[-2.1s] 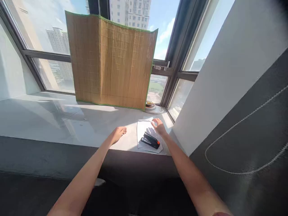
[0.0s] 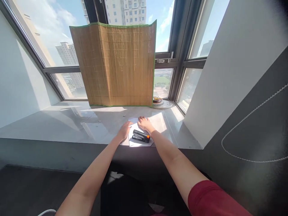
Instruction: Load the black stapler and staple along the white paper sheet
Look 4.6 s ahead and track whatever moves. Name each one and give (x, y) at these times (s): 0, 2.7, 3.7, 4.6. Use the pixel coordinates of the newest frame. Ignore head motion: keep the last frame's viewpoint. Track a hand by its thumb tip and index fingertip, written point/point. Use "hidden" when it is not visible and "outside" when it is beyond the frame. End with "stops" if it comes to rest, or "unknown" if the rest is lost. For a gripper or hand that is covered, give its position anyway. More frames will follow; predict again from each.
black stapler with orange button: (141, 136) (140, 126) (136, 126) (143, 124)
left hand: (127, 128)/(132, 124) (124, 119)/(129, 121) (129, 124)/(129, 124) (129, 123)/(128, 124)
right hand: (139, 122)/(138, 119) (148, 120)/(149, 125) (139, 129)/(137, 132) (144, 126)/(148, 125)

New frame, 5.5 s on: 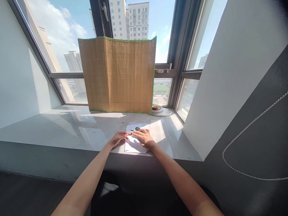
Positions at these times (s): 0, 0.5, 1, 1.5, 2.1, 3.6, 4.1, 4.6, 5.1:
black stapler with orange button: (139, 131) (141, 134) (141, 134) (141, 134) (141, 134) (140, 134) (142, 137) (140, 138) (155, 141)
white paper sheet: (137, 139) (137, 139) (137, 139) (137, 139) (137, 139) (137, 139) (137, 139) (137, 139) (154, 142)
left hand: (129, 134)/(130, 136) (128, 134)/(119, 137) (125, 129)/(122, 135) (124, 125)/(126, 123) (123, 132)/(127, 131) (131, 134)/(133, 135) (132, 138)/(134, 134) (132, 137)/(131, 138) (133, 135)/(127, 139)
right hand: (138, 138)/(132, 134) (159, 130)/(156, 125) (157, 130)/(156, 129) (157, 131)/(155, 130) (149, 128)/(147, 127) (142, 137)/(140, 133) (143, 139)/(142, 135) (141, 140)/(138, 135) (155, 144)/(154, 138)

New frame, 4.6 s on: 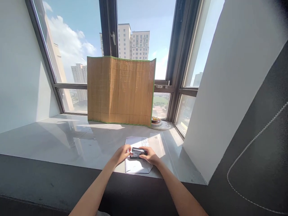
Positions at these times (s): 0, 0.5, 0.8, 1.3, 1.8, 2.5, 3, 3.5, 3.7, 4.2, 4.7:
black stapler with orange button: (139, 153) (155, 157) (156, 158) (140, 155) (125, 157) (144, 158) (143, 153) (144, 153) (144, 153) (140, 151) (149, 147)
white paper sheet: (139, 155) (154, 160) (154, 159) (139, 156) (124, 158) (143, 159) (145, 155) stops
left hand: (130, 152)/(129, 153) (131, 149)/(125, 154) (131, 149)/(124, 153) (114, 146)/(113, 153) (108, 146)/(108, 152) (131, 150)/(135, 148) (132, 150)/(135, 147) (128, 146)/(132, 144) (127, 143)/(130, 142) (128, 146)/(134, 145) (135, 145)/(136, 148)
right hand: (140, 156)/(137, 150) (155, 161)/(154, 154) (158, 141)/(156, 140) (139, 141)/(139, 137) (127, 142)/(128, 136) (146, 138)/(144, 139) (149, 152)/(146, 149) (152, 152)/(146, 148) (149, 152)/(146, 148) (147, 154)/(142, 153) (151, 150)/(151, 145)

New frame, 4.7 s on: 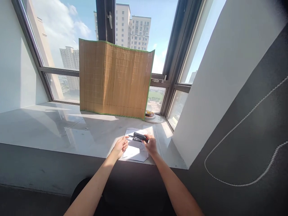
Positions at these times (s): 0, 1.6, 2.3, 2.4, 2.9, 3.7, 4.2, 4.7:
left hand: (128, 136)/(128, 138) (136, 145)/(131, 152) (122, 132)/(121, 129) (121, 134)/(121, 131) (120, 133)/(121, 132) (122, 137)/(125, 137) (128, 140)/(130, 139) (128, 139)/(130, 139)
right hand: (143, 140)/(143, 136) (155, 134)/(155, 134) (157, 136)/(155, 135) (157, 136)/(154, 136) (152, 138)/(149, 138) (148, 137)/(144, 136) (141, 142)/(139, 138) (141, 143)/(139, 138)

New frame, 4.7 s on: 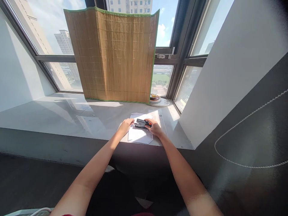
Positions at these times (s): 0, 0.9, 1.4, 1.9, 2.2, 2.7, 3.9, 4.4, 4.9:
black stapler with orange button: (143, 124) (146, 123) (142, 128) (166, 127) (166, 131) (158, 132) (159, 133) (159, 134) (169, 128)
left hand: (132, 124)/(134, 123) (132, 125)/(135, 126) (134, 128)/(138, 125) (137, 127)/(138, 127) (149, 143)/(155, 138) (150, 144)/(156, 140) (150, 144)/(156, 140) (150, 143)/(156, 140) (150, 143)/(156, 135)
right hand: (146, 126)/(143, 121) (150, 124)/(147, 120) (145, 129)/(143, 125) (167, 128)/(164, 123) (168, 132)/(164, 128) (160, 133)/(154, 128) (162, 133)/(155, 129) (162, 136)/(153, 131) (168, 129)/(169, 125)

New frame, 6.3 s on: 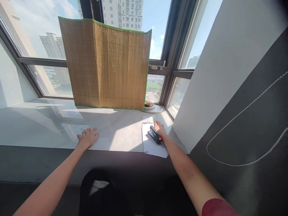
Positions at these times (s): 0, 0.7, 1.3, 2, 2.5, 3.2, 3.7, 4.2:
black stapler with orange button: (155, 135) (116, 133) (138, 134) (139, 131) (138, 131) (137, 131) (135, 131) (125, 132)
white paper sheet: (154, 140) (115, 137) (139, 138) stops
left hand: (98, 133)/(96, 128) (98, 132)/(96, 128) (98, 133)/(99, 129) (133, 136)/(133, 130) unknown
right hand: (149, 124)/(153, 124) (116, 124)/(120, 118) (137, 124)/(139, 119) (139, 134)/(141, 133) (143, 130)/(142, 127) (146, 127)/(150, 133) (135, 132)/(137, 131) (127, 135)/(124, 137)

